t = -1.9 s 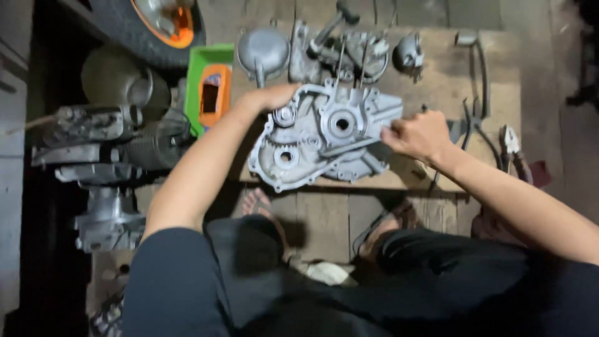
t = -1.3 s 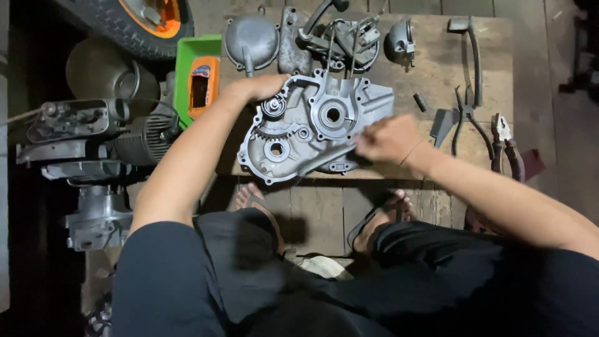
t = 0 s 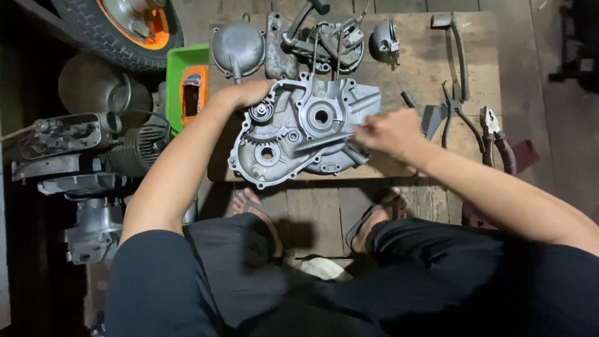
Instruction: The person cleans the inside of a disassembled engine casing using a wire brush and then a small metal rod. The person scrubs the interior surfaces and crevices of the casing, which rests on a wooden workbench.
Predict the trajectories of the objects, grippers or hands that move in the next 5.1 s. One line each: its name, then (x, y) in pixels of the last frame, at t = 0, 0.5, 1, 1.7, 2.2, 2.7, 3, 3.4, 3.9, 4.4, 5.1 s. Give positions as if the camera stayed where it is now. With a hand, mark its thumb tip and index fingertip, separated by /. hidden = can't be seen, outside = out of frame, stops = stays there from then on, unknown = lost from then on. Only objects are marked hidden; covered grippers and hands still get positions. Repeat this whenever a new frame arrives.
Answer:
silver engine casing half: (305, 129) (305, 130) (306, 129) (305, 131) (307, 130) (305, 130) (302, 129) (301, 125) (297, 120) (301, 125) (301, 125)
red-handled wire brush: (341, 137) (363, 128) (436, 62) (439, 86) (435, 91) (444, 101) stops
small metal rod: hidden hidden hidden hidden hidden hidden hidden hidden hidden (354, 92) (367, 76)
left hand: (283, 79)/(277, 91) (282, 80)/(278, 91) (276, 78)/(274, 82) (279, 76)/(268, 83) (302, 98)/(278, 98) (281, 89)/(270, 87) (277, 90)/(266, 84) (264, 88)/(251, 77) (278, 32)/(273, 18) (356, 92)/(331, 70) (354, 104)/(331, 76)
right hand: (354, 130)/(371, 131) (379, 122)/(397, 121) (455, 55)/(463, 84) (442, 97)/(466, 97) (445, 80)/(465, 80) (369, 97)/(375, 115) (371, 95)/(379, 111) (357, 89)/(368, 105) (350, 77)/(341, 90) (360, 84)/(354, 82) (359, 98)/(358, 91)

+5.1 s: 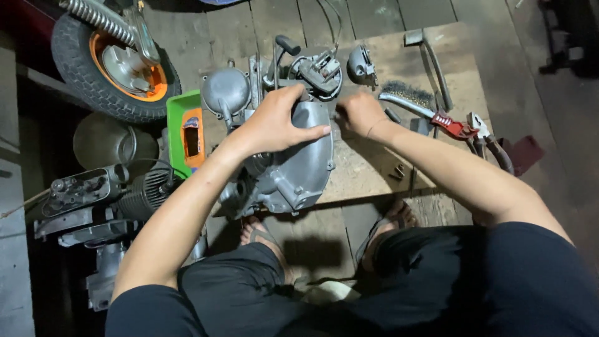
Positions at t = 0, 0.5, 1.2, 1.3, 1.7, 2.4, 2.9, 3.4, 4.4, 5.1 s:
silver engine casing half: (281, 161) (291, 163) (305, 166) (303, 169) (303, 168) (297, 163) stops
small metal rod: (346, 101) (353, 89) (377, 102) (374, 106) (380, 95) (339, 165) (331, 169) (335, 167) (322, 173) (333, 171)
left hand: (327, 135)/(303, 112) (334, 133)/(312, 108) (359, 130)/(351, 96) (353, 133)/(352, 101) (351, 123)/(348, 93) (281, 132)/(267, 130) (281, 132)/(265, 123) (279, 133)/(265, 126) (283, 135)/(268, 131) (284, 130)/(267, 129)
right hand: (345, 120)/(343, 113) (354, 94)/(355, 87) (367, 104)/(370, 107) (366, 108)/(375, 110) (382, 98)/(386, 93) (346, 171)/(344, 164) (331, 170)/(341, 171) (338, 168)/(346, 169) (324, 176)/(333, 178) (336, 175)/(343, 179)

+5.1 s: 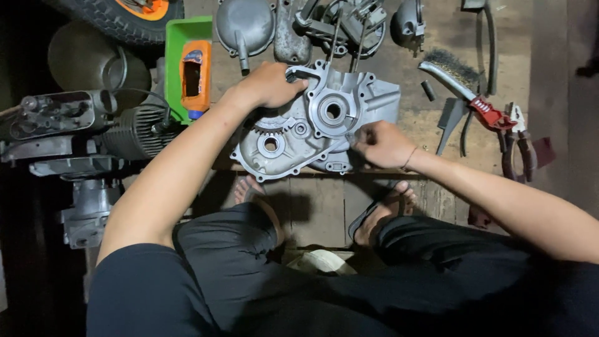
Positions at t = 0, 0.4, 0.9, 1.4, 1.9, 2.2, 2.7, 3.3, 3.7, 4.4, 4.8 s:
right hand: (354, 145)/(360, 151) (354, 145)/(363, 146) (363, 143)/(356, 134) (363, 143)/(356, 141) (362, 147)/(359, 141) (361, 148)/(363, 149) (351, 150)/(357, 151) (365, 137)/(369, 141) (357, 141)/(360, 143) (354, 143)/(355, 144) (363, 137)/(366, 138)

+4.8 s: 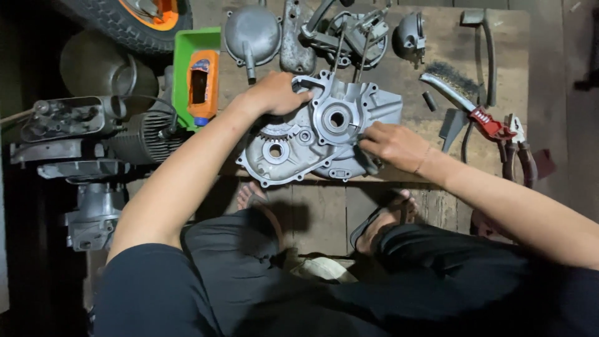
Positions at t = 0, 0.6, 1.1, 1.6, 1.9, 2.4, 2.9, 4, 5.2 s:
right hand: (367, 144)/(369, 145) (360, 149)/(359, 149) (367, 146)/(365, 143) (371, 149)/(367, 143) (369, 146)/(364, 145) (362, 153)/(355, 145) (360, 151)/(355, 142) (364, 157)/(359, 145) (387, 143)/(373, 119)

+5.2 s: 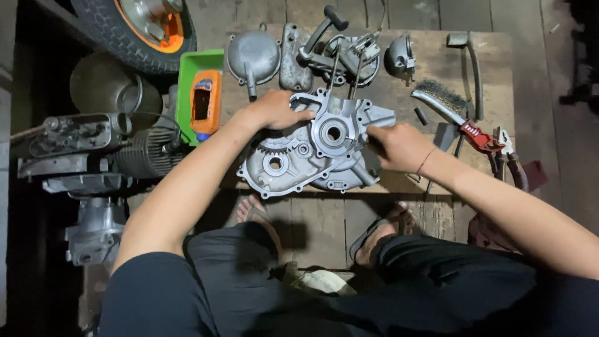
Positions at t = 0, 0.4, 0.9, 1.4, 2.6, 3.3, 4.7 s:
right hand: (382, 156)/(367, 133) (343, 132)/(343, 127) (339, 131)/(339, 118) (332, 153)/(333, 145) (338, 133)/(333, 130) (351, 148)/(342, 143) (343, 149)/(340, 145)

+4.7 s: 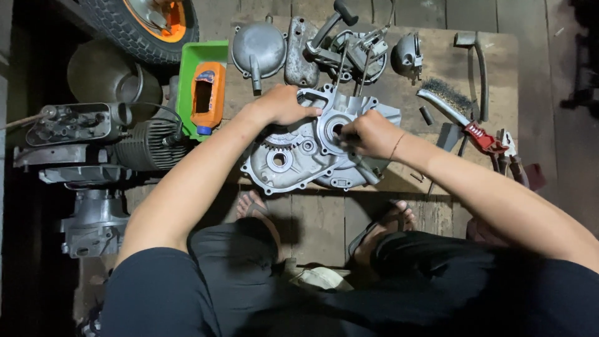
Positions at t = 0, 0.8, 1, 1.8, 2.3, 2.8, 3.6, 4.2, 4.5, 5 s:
right hand: (347, 147)/(344, 143) (339, 137)/(339, 135) (349, 151)/(346, 143) (346, 121)/(347, 119) (359, 133)/(363, 135) (366, 129)/(366, 122) (350, 145)/(348, 145) (331, 128)/(335, 124) (352, 123)/(353, 125) (349, 116)/(346, 116)

